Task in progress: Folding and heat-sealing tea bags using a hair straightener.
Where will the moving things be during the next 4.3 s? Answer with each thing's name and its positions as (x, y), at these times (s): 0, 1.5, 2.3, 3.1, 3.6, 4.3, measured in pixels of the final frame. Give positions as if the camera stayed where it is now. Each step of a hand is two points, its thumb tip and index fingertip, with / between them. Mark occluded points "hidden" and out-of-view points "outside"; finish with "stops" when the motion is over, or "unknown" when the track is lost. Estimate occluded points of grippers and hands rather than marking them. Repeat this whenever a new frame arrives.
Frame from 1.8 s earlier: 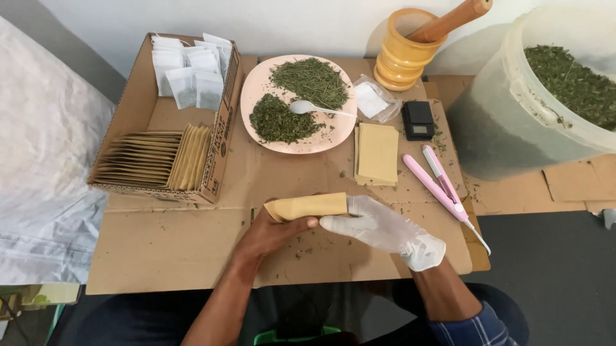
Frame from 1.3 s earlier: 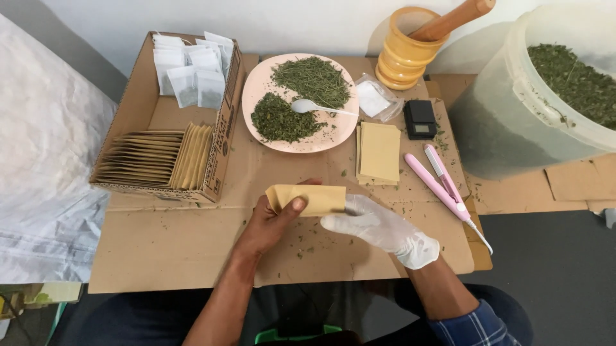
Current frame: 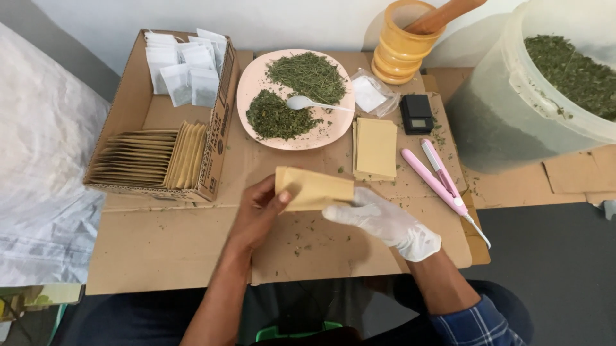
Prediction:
brown kraft paper pouch: (313, 189) (307, 180) (306, 209) (313, 212) (309, 224) (322, 220)
left hand: (290, 195)/(296, 172) (306, 191)/(303, 184) (300, 185)/(303, 179) (296, 188)/(298, 183) (293, 188)/(298, 182) (305, 192)/(314, 182)
right hand: (322, 208)/(308, 187) (324, 181)/(341, 149) (323, 185)/(321, 180) (322, 182)/(313, 162) (322, 196)/(309, 187) (344, 200)/(328, 194)

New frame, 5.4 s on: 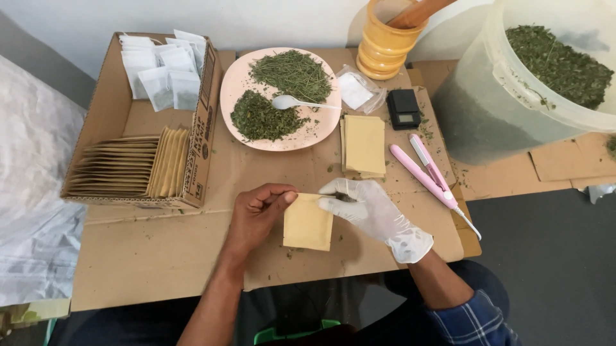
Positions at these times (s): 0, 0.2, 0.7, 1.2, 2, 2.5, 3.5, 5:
brown kraft paper pouch: (309, 222) (308, 219) (308, 222) (307, 220) (312, 209) (301, 194) (308, 202) (304, 225)
pink hair straightener: (426, 175) (426, 175) (426, 175) (426, 175) (426, 175) (429, 174) (352, 192) (337, 202)
left hand: (292, 195)/(298, 188) (295, 197)/(299, 189) (300, 199)/(304, 197) (303, 199)/(305, 194) (309, 216)/(305, 177) (299, 197)/(290, 166) (307, 203)/(304, 191) (303, 209)/(303, 184)
right hand: (321, 201)/(317, 195) (322, 190)/(318, 195) (318, 199)/(312, 198) (314, 197)/(312, 198) (330, 181)/(327, 184) (416, 188)/(442, 158) (336, 211)/(345, 166) (327, 210)/(325, 188)

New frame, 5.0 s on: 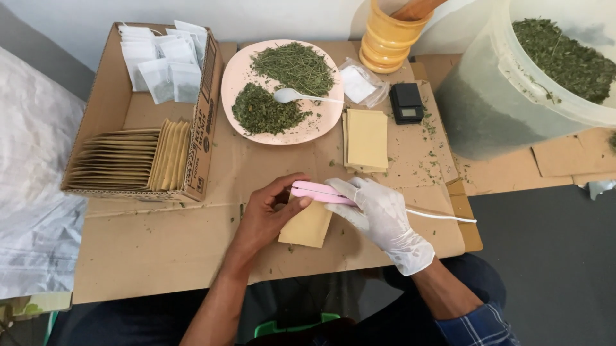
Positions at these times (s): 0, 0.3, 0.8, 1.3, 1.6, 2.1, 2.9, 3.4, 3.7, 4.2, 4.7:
brown kraft paper pouch: (307, 220) (306, 220) (303, 218) (303, 217) (309, 205) (318, 183) (303, 154) (300, 156) (300, 161) stops
pink hair straightener: (340, 197) (337, 199) (335, 198) (335, 196) (343, 188) (350, 169) (332, 144) (328, 148) stops
left hand: (306, 204)/(306, 180) (308, 203)/(309, 183) (307, 201)/(308, 183) (305, 200)/(306, 183) (307, 204)/(300, 163) (298, 185)/(306, 169) (278, 148)/(291, 147) (275, 142)/(287, 145) (278, 143)/(289, 145) (280, 144)/(290, 149) (281, 148)/(291, 142)
right hand: (329, 205)/(328, 183) (330, 208)/(327, 187) (329, 207)/(325, 186) (327, 205)/(325, 184) (333, 196)/(334, 175) (343, 175)/(346, 154) (325, 152)/(332, 130) (321, 155)/(327, 131) stops

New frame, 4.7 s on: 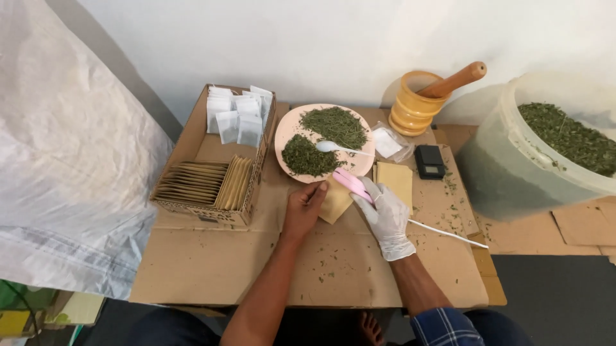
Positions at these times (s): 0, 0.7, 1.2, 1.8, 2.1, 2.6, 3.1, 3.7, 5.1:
right hand: (354, 197)/(360, 178) (353, 196)/(359, 178) (354, 195)/(360, 176) (353, 196)/(360, 177) (355, 195)/(361, 177) (355, 193)/(364, 177) (357, 192)/(364, 176) (357, 192)/(365, 175) (361, 190)/(351, 190)

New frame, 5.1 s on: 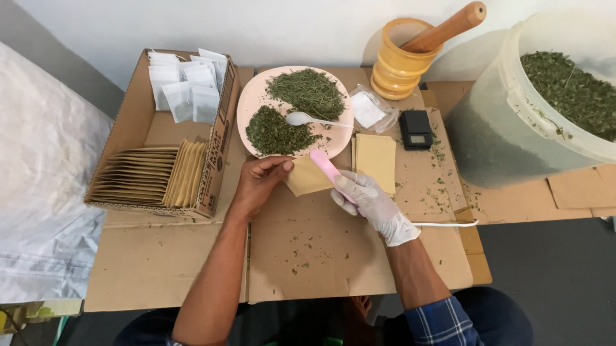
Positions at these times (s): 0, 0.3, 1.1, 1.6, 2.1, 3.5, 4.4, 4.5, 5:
brown kraft paper pouch: (310, 176) (307, 176) (307, 178) (306, 178) (308, 179) (305, 180) (303, 184) stops
pink hair straightener: (340, 184) (337, 183) (337, 185) (337, 185) (337, 186) (339, 177) (334, 171) stops
left hand: (291, 164)/(294, 158) (289, 164)/(293, 157) (289, 164)/(295, 158) (287, 165)/(294, 161) (289, 166)/(295, 162) (288, 169)/(293, 163) (288, 175)/(292, 166) (283, 176)/(290, 166) (281, 172)/(288, 162)
right hand: (333, 176)/(324, 175) (333, 177)/(324, 176) (331, 180)/(322, 177) (333, 179)/(322, 178) (332, 178)/(323, 176) (322, 178)/(334, 156) (329, 179)/(335, 154) (326, 180)/(331, 156) (324, 179)/(329, 157)

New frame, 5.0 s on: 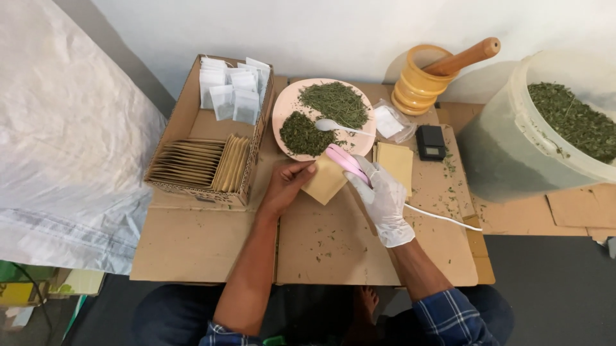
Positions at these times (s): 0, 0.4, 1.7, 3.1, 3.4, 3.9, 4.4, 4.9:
brown kraft paper pouch: (326, 179) (327, 177) (328, 187) (273, 166) (276, 166) (292, 176) (301, 176) (328, 164)
pink hair straightener: (355, 170) (356, 170) (358, 182) (357, 194) (405, 188) (448, 198) (446, 199) (450, 207)
left hand: (313, 166)/(318, 159) (315, 166)/(319, 158) (319, 178)/(326, 172) (253, 169)/(254, 159) (257, 168)/(258, 162) (274, 175)/(273, 165) (277, 177)/(279, 171) (312, 173)/(316, 166)
right hand: (349, 176)/(355, 157) (349, 175)/(355, 157) (348, 182)/(356, 163) (346, 201)/(356, 175) (390, 196)/(401, 167) (431, 202)/(450, 184) (426, 194)/(448, 182) (362, 170)/(359, 164)

